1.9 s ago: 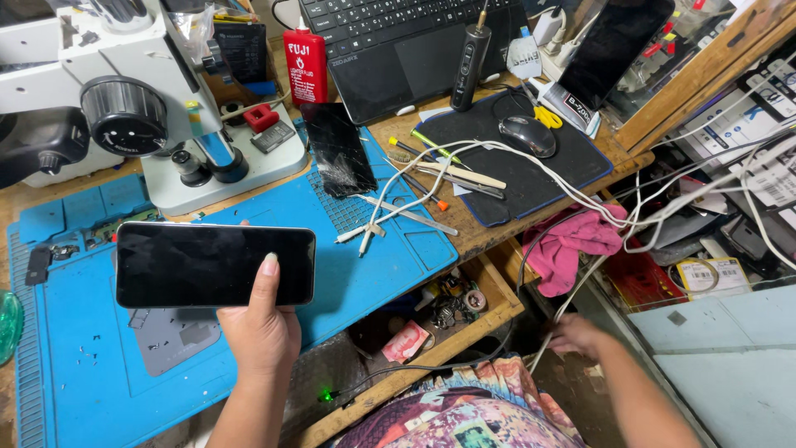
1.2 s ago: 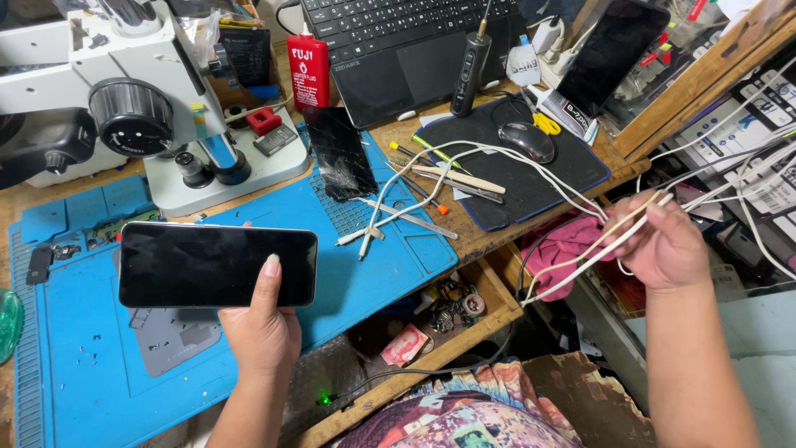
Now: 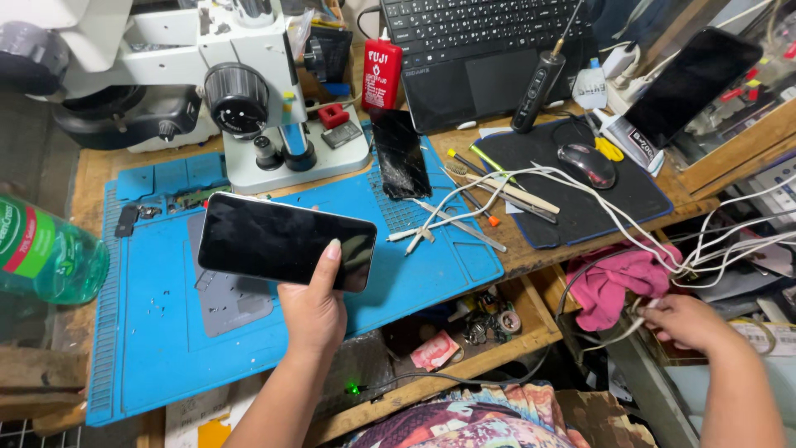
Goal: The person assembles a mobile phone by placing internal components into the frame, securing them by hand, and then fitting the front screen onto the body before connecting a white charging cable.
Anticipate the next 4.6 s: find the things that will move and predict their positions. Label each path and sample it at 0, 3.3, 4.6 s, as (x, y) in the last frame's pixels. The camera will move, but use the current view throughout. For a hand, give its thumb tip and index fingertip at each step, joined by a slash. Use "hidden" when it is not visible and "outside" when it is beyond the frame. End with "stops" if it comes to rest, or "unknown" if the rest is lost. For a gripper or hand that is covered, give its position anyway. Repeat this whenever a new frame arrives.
white charging cable: (647, 311) (646, 240) (532, 249)
left hand: (334, 247)/(316, 220) (334, 245)/(322, 225) (341, 249)/(330, 228)
right hand: (644, 310)/(647, 318) (595, 262)/(609, 250) (384, 274)/(384, 261)

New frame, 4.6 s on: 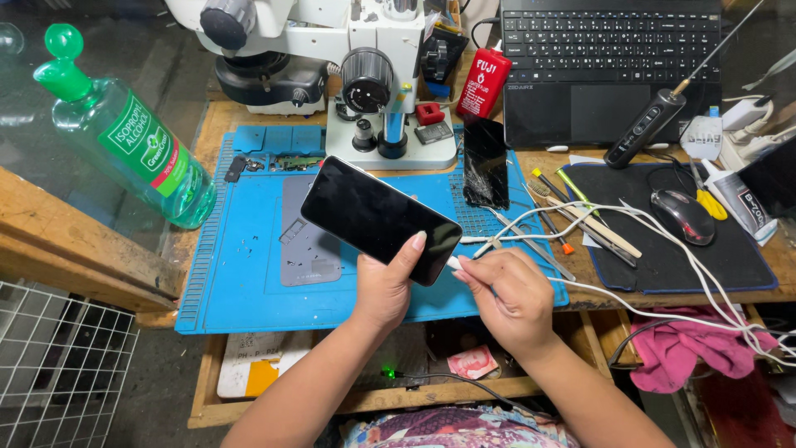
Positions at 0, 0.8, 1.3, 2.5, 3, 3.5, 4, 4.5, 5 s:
left hand: (419, 239)/(412, 217) (421, 243)/(412, 212) (425, 244)/(415, 213) (439, 250)/(426, 215) (439, 250)/(428, 214) (439, 249)/(429, 217) (438, 248)/(427, 218) stops
right hand: (457, 273)/(463, 260) (454, 345)/(459, 338) (446, 364)/(443, 356) (451, 365)/(448, 358) (452, 362)/(451, 357) (453, 362)/(452, 356) (449, 363)/(445, 355) (448, 362)/(444, 354) (447, 374)/(447, 364)

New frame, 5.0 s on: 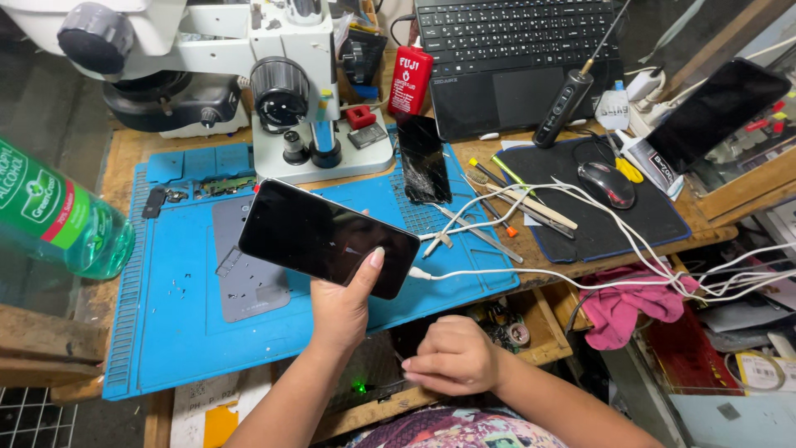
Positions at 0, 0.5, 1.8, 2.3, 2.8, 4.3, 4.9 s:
gray cable with green-lit connector: (572, 319) (572, 319) (595, 392) (648, 368) (680, 354) (679, 338) (671, 342)
right hand: (413, 377)/(410, 367) (645, 270)/(641, 266) (666, 382)/(636, 360) unknown

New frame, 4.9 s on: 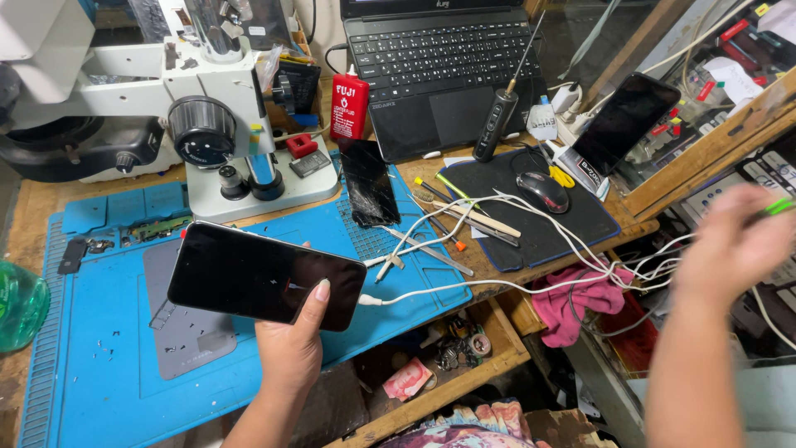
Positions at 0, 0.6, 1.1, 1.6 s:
white charging cable: (501, 283) (498, 288) (516, 289) (518, 291)
gray cable with green-lit connector: (616, 332) (505, 314) (545, 339) (547, 339)
left hand: (325, 289)/(303, 255) (331, 289)/(310, 254) (340, 294)/(312, 255) (341, 294)/(314, 256)
right hand: (714, 210)/(709, 210) (401, 308)/(373, 294) (409, 309)/(378, 294) (411, 309)/(380, 295)

